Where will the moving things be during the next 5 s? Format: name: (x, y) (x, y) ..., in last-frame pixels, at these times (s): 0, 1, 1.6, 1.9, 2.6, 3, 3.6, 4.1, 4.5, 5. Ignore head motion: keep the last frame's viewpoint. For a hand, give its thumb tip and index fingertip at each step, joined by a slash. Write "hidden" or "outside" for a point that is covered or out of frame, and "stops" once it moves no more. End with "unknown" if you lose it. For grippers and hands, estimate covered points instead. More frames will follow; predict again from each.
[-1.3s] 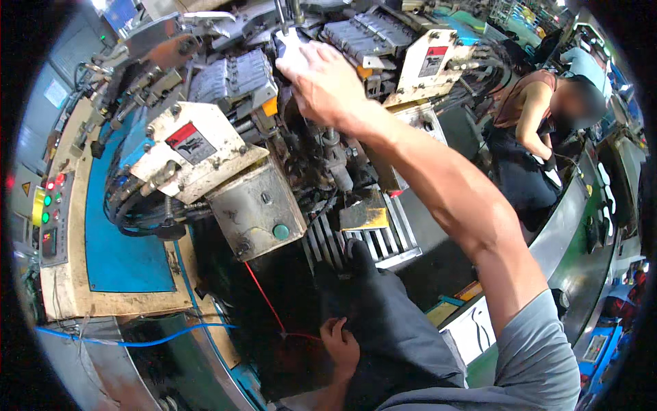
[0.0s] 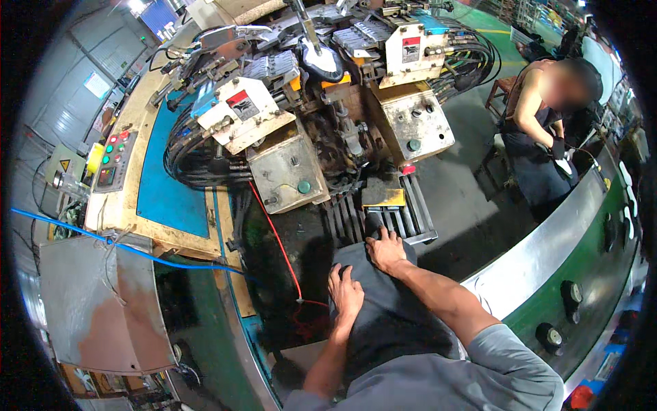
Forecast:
black leather shoe with white insole: (321, 60) (321, 60) (321, 60) (321, 60) (321, 60) (341, 94) (353, 197) (311, 317) (208, 359) (205, 361)
left hand: (353, 283)/(350, 267) (355, 282)/(352, 267) (355, 281)/(351, 267) (357, 280)/(353, 267) (302, 165)/(305, 163) (317, 86)/(335, 90) (338, 199)/(334, 180) (321, 305)/(347, 292) (242, 353)/(218, 353) (234, 359)/(225, 350)
right hand: (370, 248)/(371, 241) (372, 246)/(375, 244) (374, 249)/(374, 242) (374, 247)/(375, 242) (372, 247)/(375, 245) (370, 245)/(372, 244) (388, 209)/(387, 196) (345, 268)/(348, 243) (395, 264)/(385, 259) (395, 263)/(385, 257)

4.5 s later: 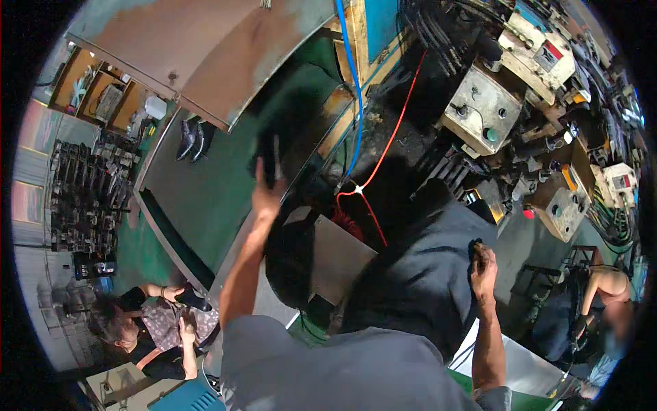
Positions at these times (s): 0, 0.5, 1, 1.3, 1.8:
black leather shoe with white insole: (269, 157) (234, 152) (223, 144) stops
left hand: (281, 180)/(259, 157) (251, 174)/(250, 159) (462, 248)/(459, 249) (459, 246)/(455, 246) (455, 242)/(453, 244)
right hand: (479, 258)/(478, 247) (480, 257)/(480, 245) (469, 256)/(470, 246) (471, 259)/(472, 248) (463, 257)/(466, 247)

